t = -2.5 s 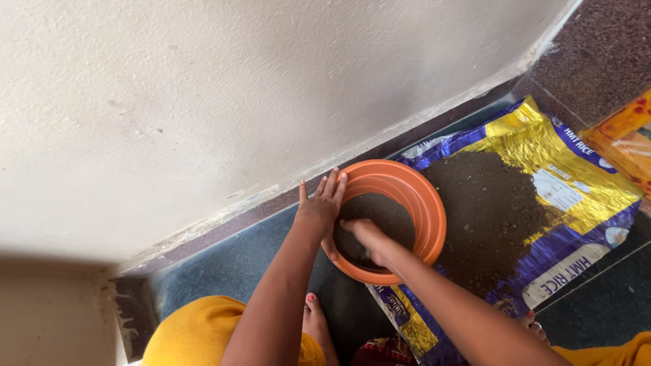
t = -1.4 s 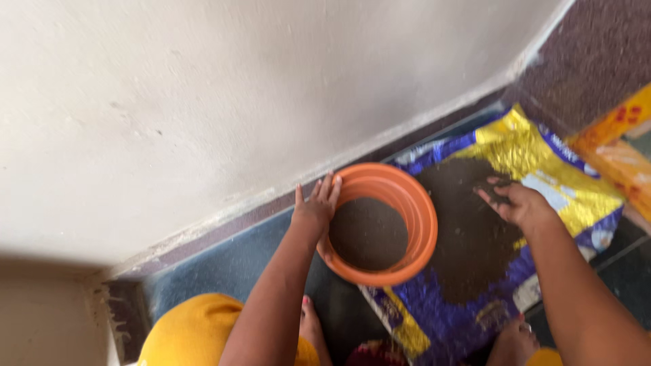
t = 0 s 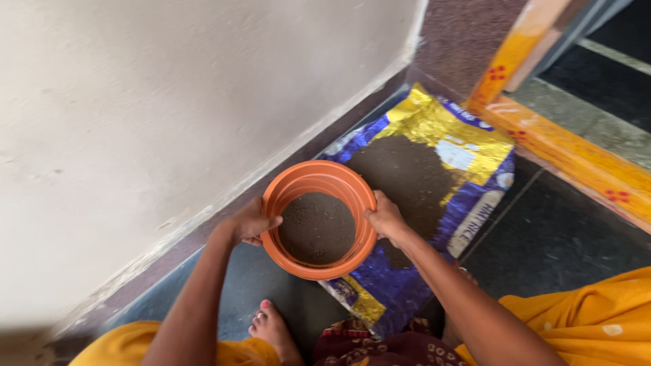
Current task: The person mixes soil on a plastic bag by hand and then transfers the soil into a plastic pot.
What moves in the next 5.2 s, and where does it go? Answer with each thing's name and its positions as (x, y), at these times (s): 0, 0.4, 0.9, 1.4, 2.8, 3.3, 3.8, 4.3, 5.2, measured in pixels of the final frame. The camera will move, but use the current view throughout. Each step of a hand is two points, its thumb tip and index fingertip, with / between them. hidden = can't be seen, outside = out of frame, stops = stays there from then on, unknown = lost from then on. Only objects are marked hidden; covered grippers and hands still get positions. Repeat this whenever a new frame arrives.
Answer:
orange plastic pot: (318, 220) (451, 205) (579, 252) (574, 192) stops
blue and yellow plastic rice bag: (412, 203) (412, 203) (412, 203) (402, 198) (397, 217) (389, 223) stops
pile of dark soil: (405, 183) (405, 183) (405, 183) (405, 183) (410, 205) (413, 201) (393, 193) (398, 195) (404, 200)
left hand: (284, 217)/(272, 207) (400, 182)/(394, 185) (491, 246)/(483, 235) (347, 275)/(340, 286) (324, 239)/(316, 246) (333, 227)/(312, 221) (366, 195)/(342, 185) (380, 191)/(367, 187) (389, 177)/(388, 168)
right hand: (365, 210)/(367, 197) (512, 194)/(504, 186) (641, 232)/outside (455, 218)/(445, 215) (422, 272)/(412, 266) (418, 235)/(404, 229) (434, 180)/(440, 169) (416, 182)/(414, 180) (411, 187)/(400, 184)

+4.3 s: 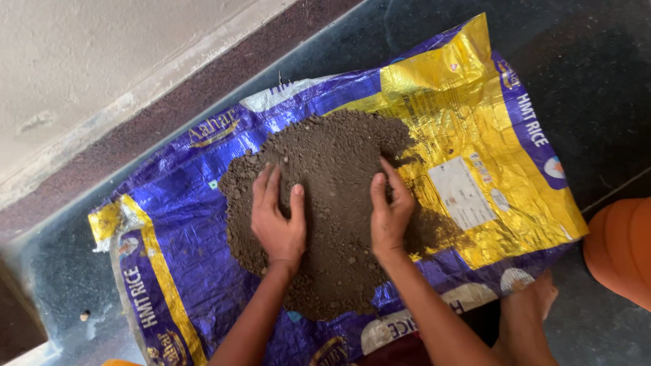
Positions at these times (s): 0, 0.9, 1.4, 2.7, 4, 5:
pile of dark soil: (328, 208) (325, 240) (326, 238) (307, 209) (316, 216) (293, 218)
left hand: (297, 186)/(278, 167) (306, 183)/(307, 161) (288, 173)/(289, 180) (333, 160)/(325, 150) (302, 192)/(282, 165) (261, 197)/(254, 185)
right hand: (378, 176)/(382, 158) (365, 184)/(346, 173) (352, 187)/(354, 172) (364, 164)/(343, 163) (384, 256)/(368, 221) (310, 211)/(287, 179)

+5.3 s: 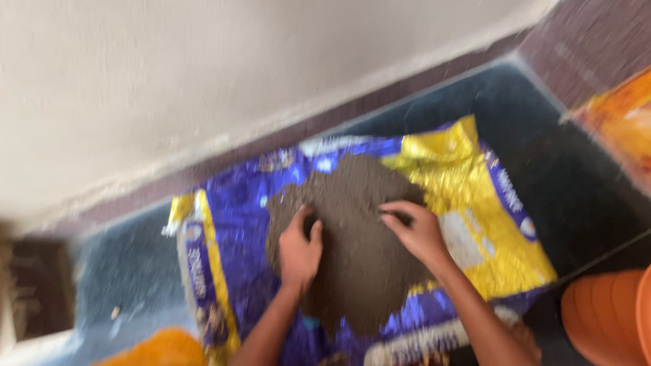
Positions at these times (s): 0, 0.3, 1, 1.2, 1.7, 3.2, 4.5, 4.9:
pile of dark soil: (351, 242) (351, 233) (357, 226) (354, 234) (360, 255) stops
left hand: (318, 221)/(307, 206) (318, 226)/(300, 208) (337, 204)/(334, 202) (346, 202)/(343, 196) (353, 186)/(355, 189) (361, 206)/(361, 195) (357, 206)/(368, 198) (342, 203)/(349, 206)
right hand: (387, 218)/(386, 208) (429, 219)/(425, 210) (378, 207)/(359, 202) (376, 206)/(364, 198) (427, 175)/(423, 193) (405, 196)/(393, 185) (386, 201)/(377, 197) (391, 193)/(395, 200)

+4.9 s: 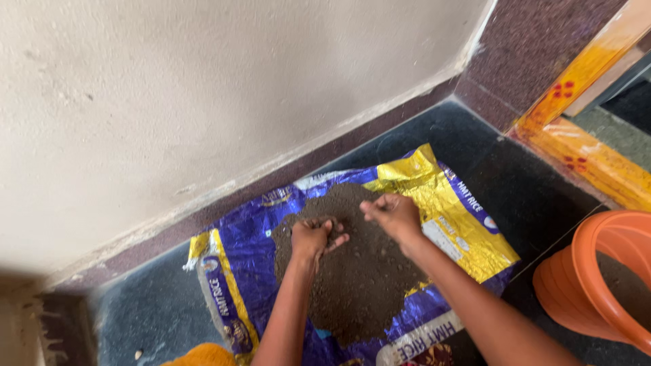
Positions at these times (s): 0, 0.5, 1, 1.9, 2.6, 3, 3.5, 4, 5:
pile of dark soil: (351, 262) (346, 258) (344, 255) (343, 242) (349, 256) (351, 250) (346, 245) (336, 238) (335, 246)
left hand: (329, 221)/(335, 223) (300, 229)/(290, 230) (295, 243)/(279, 231) (335, 223)/(323, 225) (339, 215)/(349, 221) (346, 226)/(330, 219) (313, 237)/(300, 233) (311, 239)/(306, 237) (324, 238)/(318, 234)
right hand: (365, 207)/(370, 213) (390, 214)/(383, 211) (397, 214)/(392, 209) (359, 222)/(345, 220) (410, 204)/(395, 206) (385, 239)/(393, 217) (334, 333)/(323, 328) (332, 277)/(323, 269) (371, 239)/(362, 235)

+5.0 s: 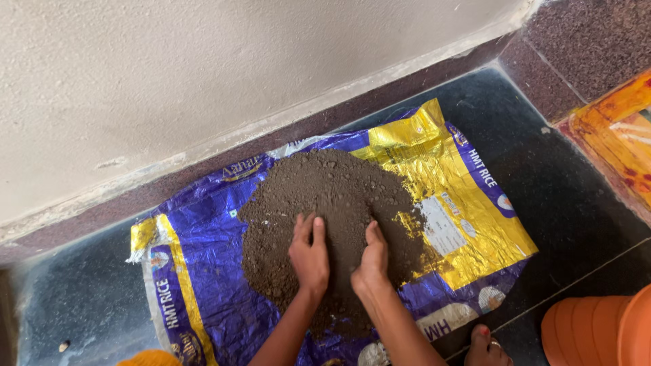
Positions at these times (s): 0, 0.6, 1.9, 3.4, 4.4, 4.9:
blue and yellow plastic rice bag: (328, 244) (328, 244) (328, 244) (340, 251) (377, 262) (372, 263)
pile of dark soil: (331, 232) (336, 235) (336, 258) (336, 246) (367, 244) (366, 251)
left hand: (318, 221)/(311, 215) (348, 216)/(351, 188) (325, 245)/(309, 190) (190, 245)/(186, 263) (226, 237)/(216, 236) (219, 241)/(209, 236)
right hand: (375, 227)/(365, 221) (375, 204)/(365, 200) (409, 253)/(385, 211) (481, 162)/(491, 167) (284, 285)/(278, 277) (376, 221)/(365, 211)

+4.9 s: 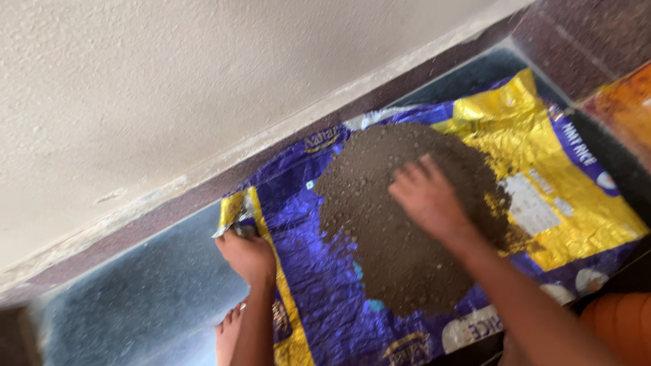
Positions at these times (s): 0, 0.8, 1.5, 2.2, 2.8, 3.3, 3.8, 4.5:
orange plastic pot: (620, 325) (620, 325) (620, 325) (620, 325) (620, 325) outside (524, 199) (272, 279)
pile of dark soil: (412, 211) (421, 203) (404, 205) (412, 192) (419, 209) stops
left hand: (248, 234)/(237, 230) (326, 257)/(289, 230) (328, 258)/(288, 232) (329, 259)/(289, 227) (298, 210)/(280, 207) (263, 170)/(267, 174) (237, 144)/(238, 138) (170, 260)/(143, 228)
right hand: (405, 193)/(395, 185) (386, 252)/(368, 237) (390, 207)/(390, 195) (393, 192)/(374, 173) (610, 193)/(623, 181) (612, 256)/(632, 251) (595, 243)/(585, 196) outside

